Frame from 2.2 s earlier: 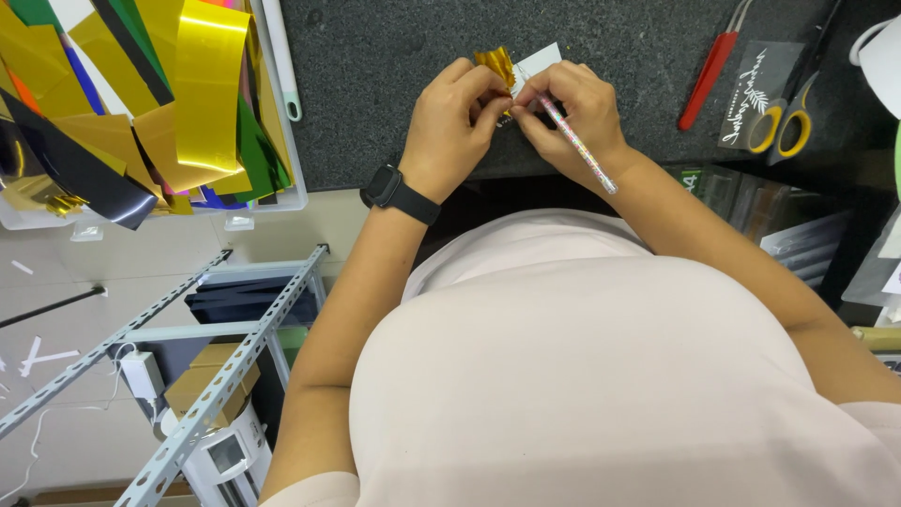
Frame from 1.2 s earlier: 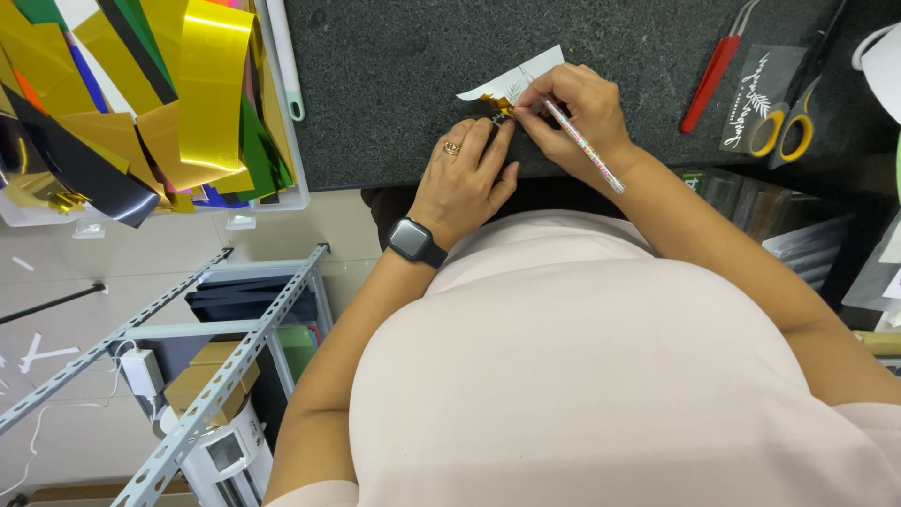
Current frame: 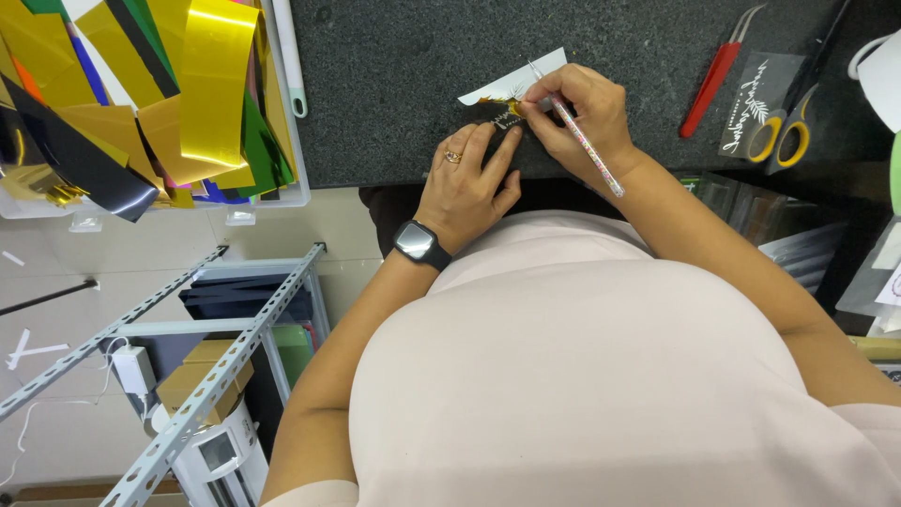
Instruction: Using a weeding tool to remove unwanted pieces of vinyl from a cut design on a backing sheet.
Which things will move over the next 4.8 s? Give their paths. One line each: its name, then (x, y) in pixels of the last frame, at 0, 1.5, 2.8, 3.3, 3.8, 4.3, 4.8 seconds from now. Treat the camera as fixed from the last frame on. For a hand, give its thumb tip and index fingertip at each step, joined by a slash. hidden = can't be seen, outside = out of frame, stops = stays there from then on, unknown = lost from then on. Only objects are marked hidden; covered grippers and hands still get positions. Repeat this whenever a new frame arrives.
patterned weeding pen: (584, 142) (587, 130) (593, 116) (596, 111) (623, 86) (685, 64) (627, 74)
clear backing sheet with white lettering: (514, 108) (513, 109) (514, 106) (514, 107) (517, 103) (522, 100) (523, 75)
gold and white excess vinyl strip: (512, 93) (517, 93) (526, 81) (530, 79) (554, 65) (598, 42) (548, 41)
left hand: (514, 168)/(517, 131) (514, 167)/(516, 130) (512, 169)/(516, 131) (512, 169)/(516, 131) (514, 167)/(516, 131) (513, 169)/(517, 131) (528, 153)/(509, 137)
right hand: (523, 98)/(533, 103) (529, 86)/(539, 93) (534, 77)/(544, 84) (536, 72)/(548, 78) (562, 48)/(576, 51) (619, 18)/(642, 18) (554, 48)/(568, 46)

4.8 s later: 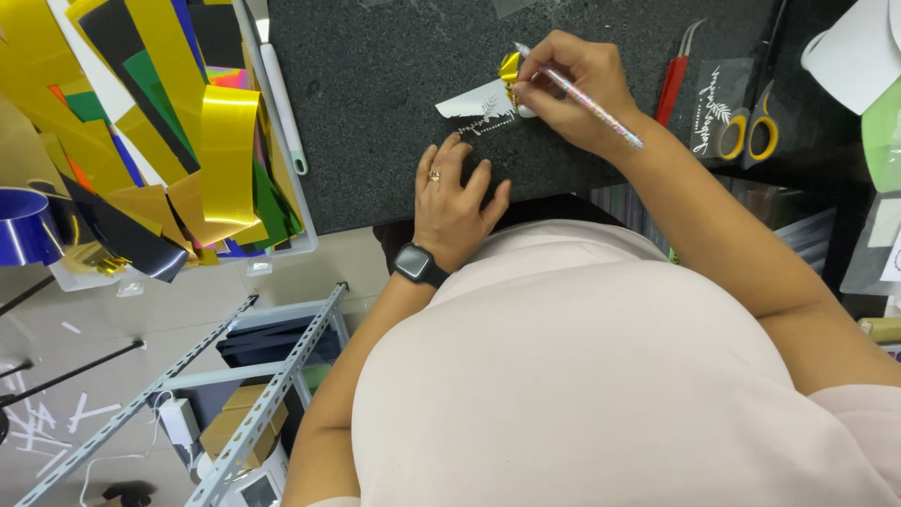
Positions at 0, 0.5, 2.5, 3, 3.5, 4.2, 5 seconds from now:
patterned weeding pen: (583, 99) (599, 123) hidden hidden hidden (582, 170) (574, 179)
clear backing sheet with white lettering: (490, 113) (478, 121) (475, 130) (474, 127) (479, 122) stops
gold and white excess vinyl strip: (508, 80) (514, 125) hidden hidden (763, 54) (754, 39) (754, 39)
left hand: (506, 179)/(487, 167) (487, 145)/(466, 125) (489, 155)/(467, 141) (498, 159)/(464, 140) (497, 171)/(474, 158) (523, 199)/(507, 149) (526, 204)/(512, 151)
right hand: (515, 85)/(525, 82) (519, 129)/(536, 116) unknown

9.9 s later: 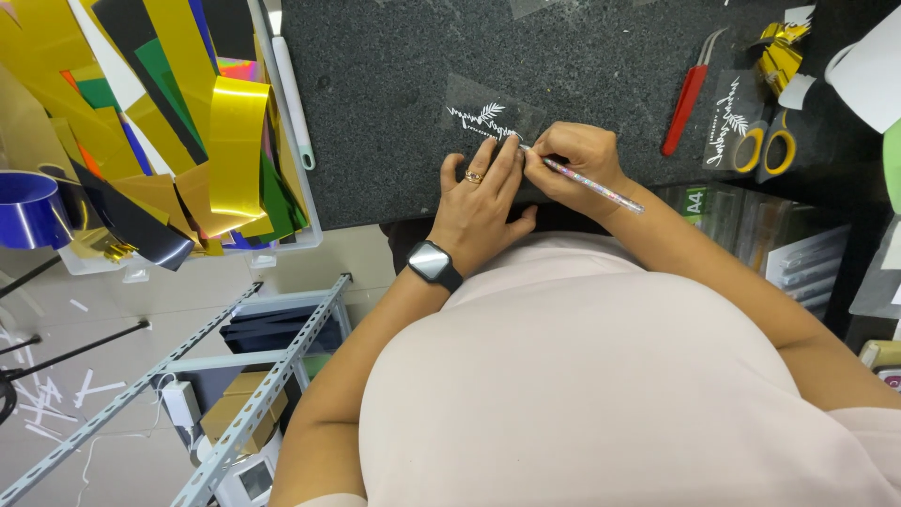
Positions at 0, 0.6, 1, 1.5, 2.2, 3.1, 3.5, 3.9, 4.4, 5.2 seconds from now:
patterned weeding pen: (586, 182) (588, 174) (599, 177) (595, 177) (593, 175) (624, 145) (599, 183) (597, 184) (585, 194) (590, 191)
clear backing sheet with white lettering: (490, 117) (490, 119) (490, 120) (490, 121) (490, 121) (506, 128) stops
left hand: (531, 207)/(523, 154) (545, 210)/(523, 157) (530, 217)/(523, 155) (541, 218)/(525, 154) (543, 220)/(523, 157) (526, 200)/(531, 178) (536, 208)/(534, 160) (540, 205)/(533, 157) stops
right hand: (529, 146)/(538, 163) (532, 141)/(539, 153) (537, 153)/(546, 160) (535, 151)/(539, 157) (534, 152)/(540, 155) (579, 109)/(581, 102) (537, 149)/(543, 153) (535, 146)/(543, 157) stops

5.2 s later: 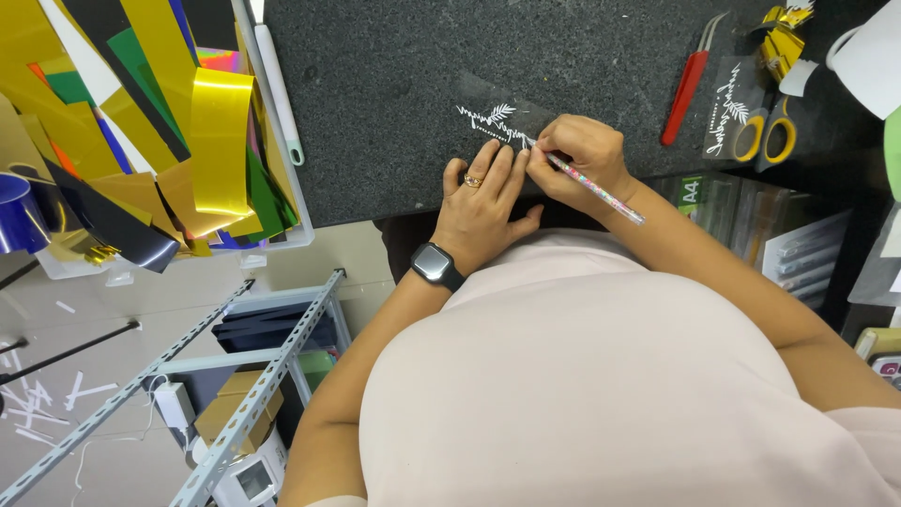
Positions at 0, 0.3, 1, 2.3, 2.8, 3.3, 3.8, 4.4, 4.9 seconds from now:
patterned weeding pen: (588, 184) (587, 185) (588, 184) (607, 111) (608, 163) (605, 168) (602, 167) (603, 166) (581, 151)
left hand: (541, 205)/(528, 153) (540, 205)/(528, 153) (540, 206)/(528, 154) (507, 190)/(499, 140) (538, 195)/(535, 138) (538, 198)/(536, 138) (538, 198)/(534, 141) (540, 200)/(533, 139) (542, 196)/(521, 152)
right hand: (531, 140)/(541, 153) (531, 141)/(539, 155) (533, 141)/(541, 154) (545, 119)/(548, 69) (554, 126)/(559, 130) (544, 131)/(552, 140) (539, 131)/(547, 141) (540, 130)/(546, 138) (521, 127)/(524, 137)

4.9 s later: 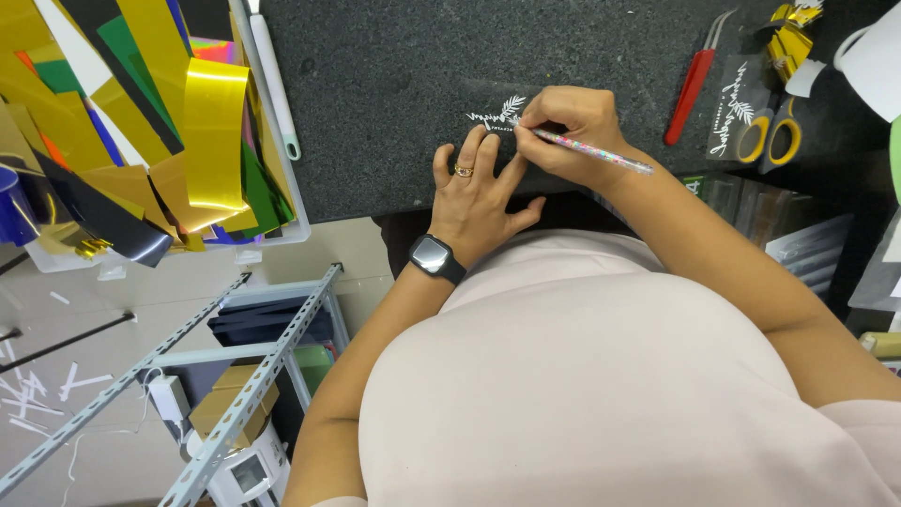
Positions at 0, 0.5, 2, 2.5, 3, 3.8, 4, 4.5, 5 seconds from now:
patterned weeding pen: (584, 149) (583, 148) (578, 160) (580, 153) (590, 122) (592, 119) (591, 118) (593, 111) (594, 109)
right hand: (524, 123)/(527, 134) (521, 124)/(525, 135) (519, 127)/(523, 138) (519, 128)/(521, 135) (520, 117)/(518, 122) stops

